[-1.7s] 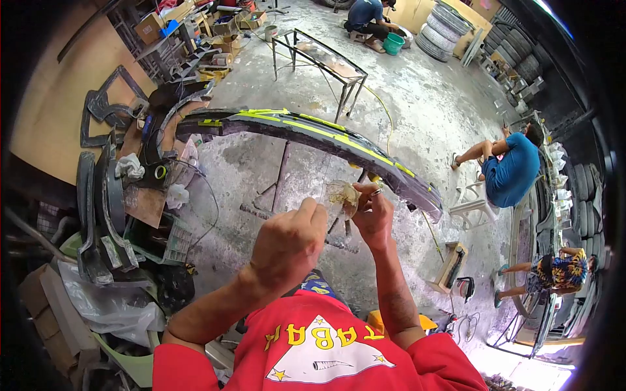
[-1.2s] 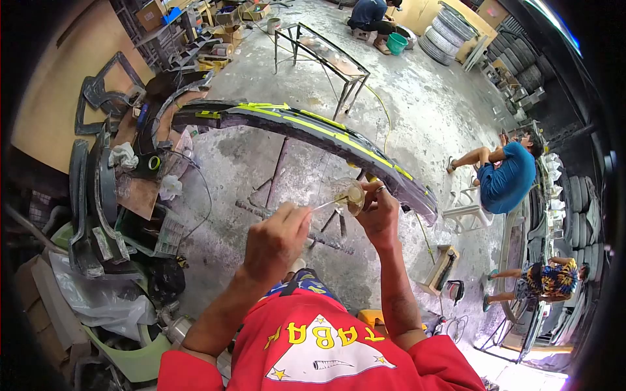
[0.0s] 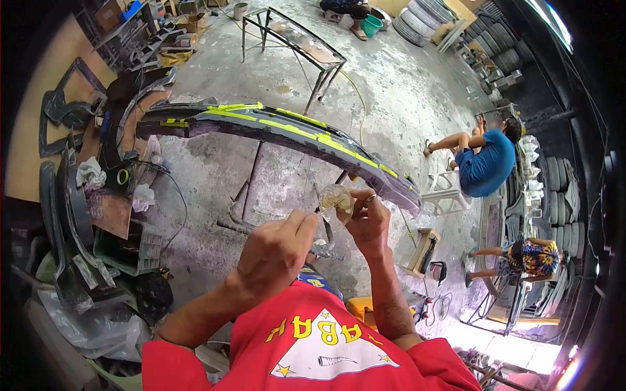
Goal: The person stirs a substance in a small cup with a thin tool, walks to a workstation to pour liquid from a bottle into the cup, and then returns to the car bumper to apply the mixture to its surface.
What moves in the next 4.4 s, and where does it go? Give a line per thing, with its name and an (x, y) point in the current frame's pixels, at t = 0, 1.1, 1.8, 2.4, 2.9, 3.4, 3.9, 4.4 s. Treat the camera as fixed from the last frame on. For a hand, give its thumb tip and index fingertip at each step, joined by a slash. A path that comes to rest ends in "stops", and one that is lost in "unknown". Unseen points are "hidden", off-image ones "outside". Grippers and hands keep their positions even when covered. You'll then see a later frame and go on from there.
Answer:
small clear plastic cup: (336, 200) (367, 191) (377, 193) (360, 197) (357, 198) (355, 197) stops
thin metal mixing tool: (318, 210) (353, 200) (284, 153) (291, 149) (289, 147) (295, 155) stops
left hand: (311, 229)/(315, 218) (335, 211)/(332, 205) (285, 160)/(284, 162) (291, 159)/(292, 158) (291, 157)/(292, 156) (295, 165)/(296, 164) stops
right hand: (338, 208)/(350, 194) (364, 198)/(378, 185) (374, 195)/(380, 185) (356, 200)/(363, 193) (353, 200)/(361, 195) (351, 199)/(359, 194) stops

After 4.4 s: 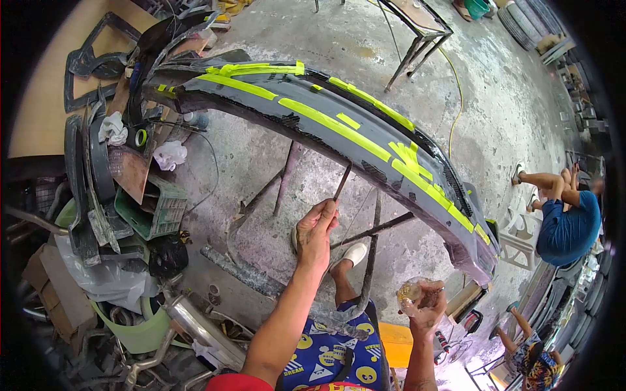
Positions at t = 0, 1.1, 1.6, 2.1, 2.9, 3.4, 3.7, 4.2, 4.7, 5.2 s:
small clear plastic cup: (411, 294) (407, 295) (407, 296) (406, 297) (410, 300) (426, 311) (441, 358) outside outside outside
thin metal mixing tool: (342, 184) (342, 185) (333, 175) (340, 183) (349, 189) (325, 235) (305, 388) outside outside outside
left hand: (330, 204)/(334, 201) (330, 205)/(335, 203) (322, 200)/(328, 196) (326, 210)/(333, 207) (339, 211)/(344, 207) (305, 266)/(310, 258) outside outside outside outside
right hand: (402, 297)/(421, 287) (398, 300)/(418, 287) (399, 302)/(417, 288) (398, 303)/(420, 290) (402, 305)/(419, 291) (421, 320)/(439, 295) (438, 367)/(459, 343) outside outside outside

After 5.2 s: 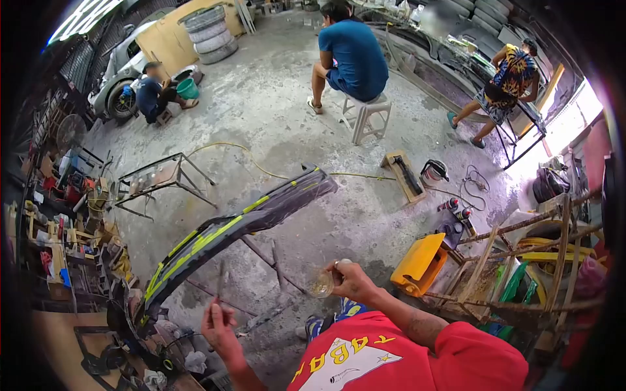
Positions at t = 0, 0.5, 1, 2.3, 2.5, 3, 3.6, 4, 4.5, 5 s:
small clear plastic cup: (321, 283) (341, 227) (352, 149) (240, 59) (226, 55) (196, 40) (201, 27) (215, 13) (230, 3) outside
thin metal mixing tool: (219, 282) (212, 204) (236, 145) hidden hidden hidden hidden (202, 14) (217, 5) outside
left hand: (213, 303)/(216, 296) (198, 218)/(202, 215) (230, 149)/(231, 153) (215, 103)/(216, 110) (201, 90)/(202, 96) (168, 66)/(168, 70) (179, 33)/(181, 35) (198, 14)/(200, 15) (215, 4)/(217, 6) outside
right hand: (329, 286)/(327, 269) (348, 230)/(344, 215) (355, 149)/(346, 141) (243, 58)/(237, 60) (228, 53)/(223, 55) (197, 39)/(196, 39) (200, 28)/(203, 26) (213, 13)/(216, 13) (228, 4)/(231, 3) outside

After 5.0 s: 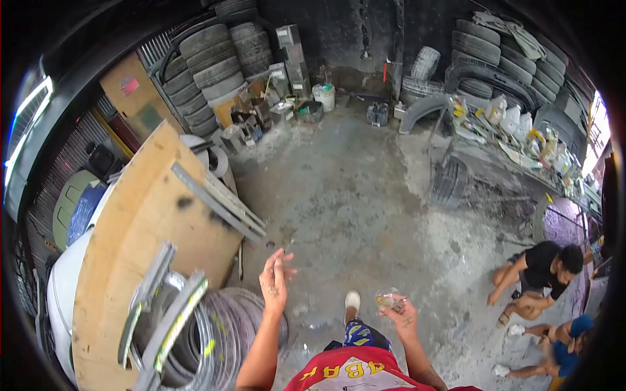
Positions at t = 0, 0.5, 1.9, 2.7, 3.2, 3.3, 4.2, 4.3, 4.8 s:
small clear plastic cup: (387, 301) (308, 129) (292, 70) (307, 79) (312, 92) stops
thin metal mixing tool: (256, 293) (241, 157) (284, 67) (304, 77) (308, 91) stops
left hand: (278, 257)/(282, 248) (234, 161)/(237, 160) (280, 69)/(280, 68) (301, 77)/(300, 77) (306, 90)/(305, 91) stops
right hand: (386, 304)/(392, 291) (308, 133)/(311, 126) (291, 70)/(294, 68) (307, 79)/(309, 79) (312, 92)/(314, 92) stops

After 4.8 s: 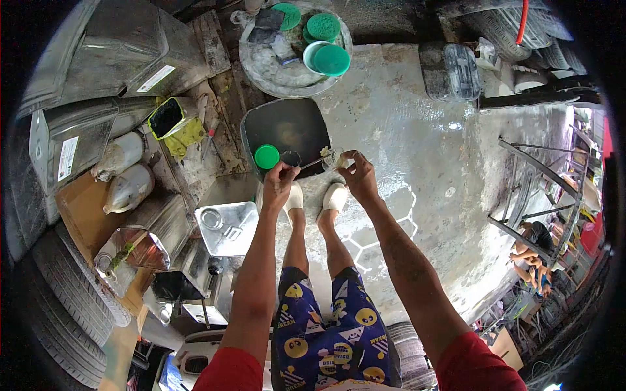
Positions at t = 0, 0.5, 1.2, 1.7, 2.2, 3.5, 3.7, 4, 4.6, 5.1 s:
small clear plastic cup: (335, 159) (331, 164) (361, 182) (392, 212) (407, 240) (453, 278) (471, 310) (449, 341) (427, 358) (472, 355)
thin metal mixing tool: (312, 163) (307, 155) (299, 149) (318, 162) (344, 154) (410, 194) (459, 214) (502, 235) (544, 258) (525, 291)
left hand: (298, 167)/(292, 171) (293, 163)/(289, 170) (291, 162)/(294, 166) (324, 169)/(325, 172) (355, 157)/(355, 159) (411, 200)/(409, 199) (445, 235)/(439, 233) (477, 232)/(474, 235) (543, 260)/(540, 259) (524, 292)/(523, 292)
right hand: (339, 166)/(345, 154) (334, 173)/(341, 161) (359, 188)/(365, 175) (388, 213)/(397, 204) (405, 240)/(411, 235) (452, 279)/(457, 275) (470, 311)/(473, 309) (448, 342)/(447, 342) (429, 355)/(425, 359) (474, 354)/(471, 356)

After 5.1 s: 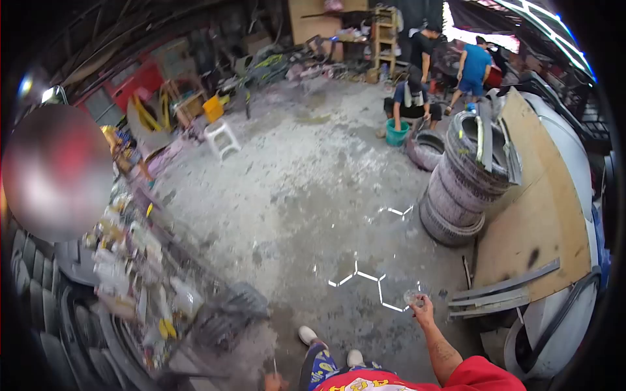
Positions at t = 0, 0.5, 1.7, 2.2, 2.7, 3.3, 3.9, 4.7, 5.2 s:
small clear plastic cup: (414, 298) (380, 253) (318, 100) (297, 81) (269, 68) (242, 65) (225, 68) (229, 59) (238, 54)
thin metal mixing tool: (275, 367) hidden (247, 136) (246, 106) (240, 104) (231, 80) (216, 71) (227, 60) (236, 54)
left hand: (277, 368)/(281, 375) (239, 236)/(239, 243) (248, 136)/(250, 138) (247, 105)/(248, 107) (243, 103)/(243, 103) (230, 80)/(231, 82) (214, 70)/(216, 72) (226, 60)/(226, 60) (236, 54)/(236, 55)
right hand: (409, 303)/(416, 297) (375, 248)/(381, 247) (314, 100)/(318, 100) (294, 82)/(296, 81) (267, 69)/(269, 68) (240, 66)/(241, 66) (224, 68)/(225, 68) (229, 59)/(229, 59) (238, 54)/(238, 53)

